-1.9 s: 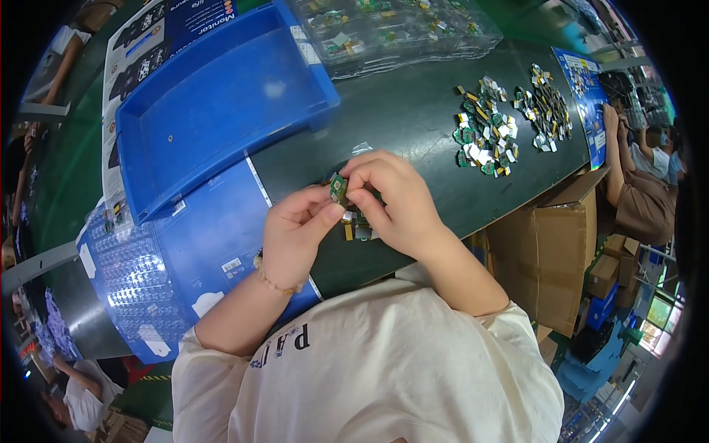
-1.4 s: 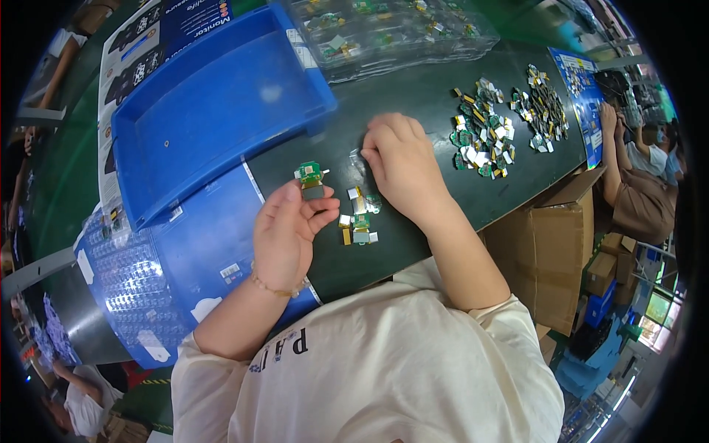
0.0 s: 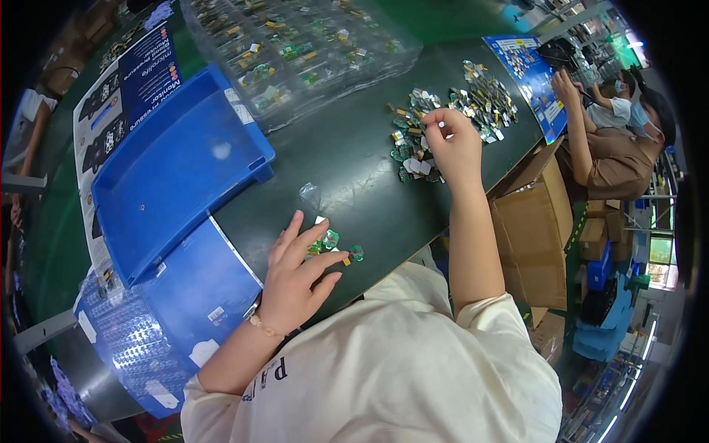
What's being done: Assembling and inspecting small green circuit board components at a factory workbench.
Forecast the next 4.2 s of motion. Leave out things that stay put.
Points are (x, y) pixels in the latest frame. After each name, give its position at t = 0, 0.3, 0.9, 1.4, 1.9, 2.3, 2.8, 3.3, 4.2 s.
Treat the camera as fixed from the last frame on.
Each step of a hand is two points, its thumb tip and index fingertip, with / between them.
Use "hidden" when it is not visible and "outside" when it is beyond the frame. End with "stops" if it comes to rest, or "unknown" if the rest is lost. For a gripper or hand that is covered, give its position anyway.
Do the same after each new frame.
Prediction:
small green circuit board: hidden (418, 134) (319, 223) (296, 234) (305, 248) stops
left hand: (330, 274)/(340, 258) (328, 271)/(338, 254) (317, 262)/(324, 243) (292, 251)/(300, 251) (298, 251)/(302, 236) (297, 251)/(301, 235) (300, 253)/(305, 236) (296, 247)/(298, 226) (276, 248)/(293, 237)
right hand: (430, 124)/(430, 120) (417, 132)/(428, 128) (328, 226)/(332, 211) (306, 267)/(299, 250) (313, 257)/(303, 238) (313, 258)/(305, 241) (311, 259)/(310, 243) (310, 247)/(313, 238) (312, 236)/(294, 231)

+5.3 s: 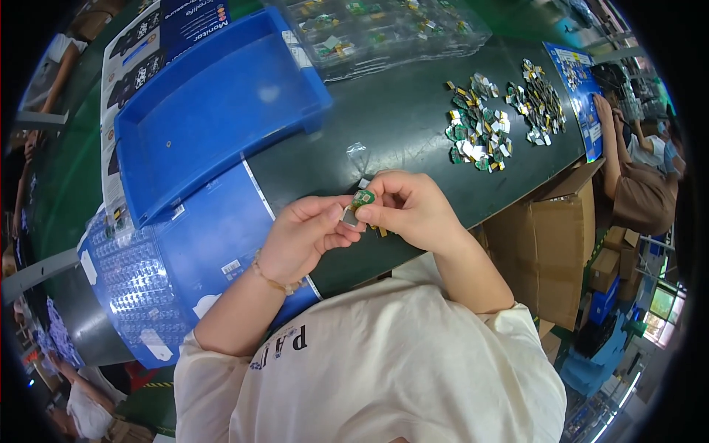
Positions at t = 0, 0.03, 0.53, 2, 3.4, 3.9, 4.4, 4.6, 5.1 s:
small green circuit board: (360, 203) (360, 203) (359, 202) (359, 206) (337, 191) (338, 190) (332, 184) (321, 176) (331, 191)
left hand: (332, 209)/(354, 204) (332, 208)/(355, 203) (330, 204)/(351, 196) (333, 205)/(352, 198) (325, 208)/(333, 197) (332, 210)/(337, 196) (327, 201)/(331, 183) (316, 193)/(321, 177) (319, 198)/(324, 193)
right hand: (360, 213)/(367, 211) (359, 212)/(367, 211) (360, 211)/(370, 206) (362, 213)/(376, 208) (353, 205)/(360, 193) (359, 199)/(363, 190) (356, 204)/(359, 200) (367, 179)/(370, 176) (355, 149)/(365, 136)

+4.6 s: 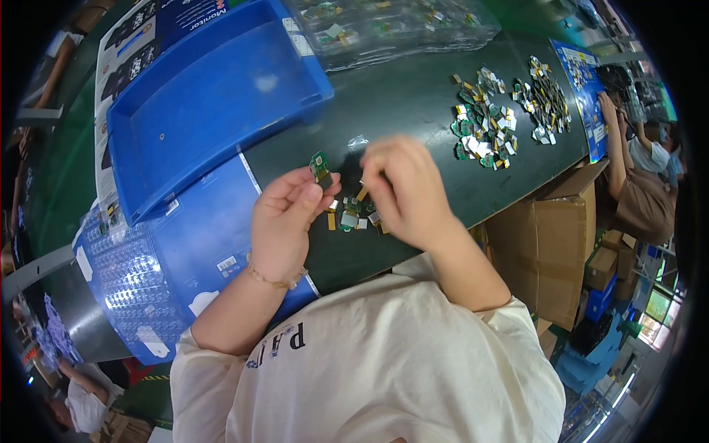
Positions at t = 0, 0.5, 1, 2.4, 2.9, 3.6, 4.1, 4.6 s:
small green circuit board: (320, 171) (330, 186) (353, 203) hidden hidden hidden hidden hidden
small green circuit board: hidden hidden hidden (349, 186) (320, 180) (295, 168) (321, 187) (362, 194)
left hand: (314, 188)/(320, 171) (318, 193)/(323, 188) (345, 217)/(345, 211) (355, 229)/(369, 214) (328, 200)/(342, 200) (301, 175)/(319, 162) (334, 202)/(348, 188) (335, 201)/(349, 184)
right hand: (369, 175)/(372, 171) (356, 142)/(366, 128) (370, 131)/(374, 111) (371, 189)/(388, 195) (344, 210)/(361, 206) (331, 153)/(305, 117) (349, 161)/(331, 161) (378, 194)/(373, 180)

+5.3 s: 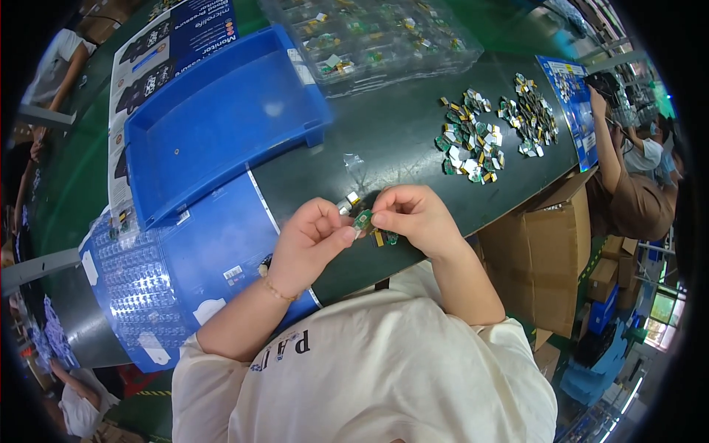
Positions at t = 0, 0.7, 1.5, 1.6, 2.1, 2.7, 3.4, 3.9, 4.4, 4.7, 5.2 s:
small green circuit board: (363, 220) (359, 215) (356, 209) (357, 209) (352, 209) (349, 212) (349, 206) (342, 208) (344, 213) (340, 207) (335, 194)
left hand: (348, 229)/(343, 222) (341, 222)/(352, 218) (332, 214)/(345, 209) (332, 214)/(344, 209) (329, 213)/(340, 205) (332, 217)/(339, 213) (337, 226)/(343, 220) (328, 222)/(335, 205) (329, 224)/(335, 212) (325, 220)/(329, 209) (313, 200)/(318, 183)
right hand: (373, 219)/(376, 214) (361, 219)/(364, 222) (358, 215)/(362, 216) (358, 214)/(364, 216) (354, 213)/(365, 213) (353, 213)/(368, 212) (353, 218)/(358, 194) (357, 217)/(367, 210) (358, 218)/(367, 211) (358, 217)/(366, 213) (364, 226)/(374, 223)

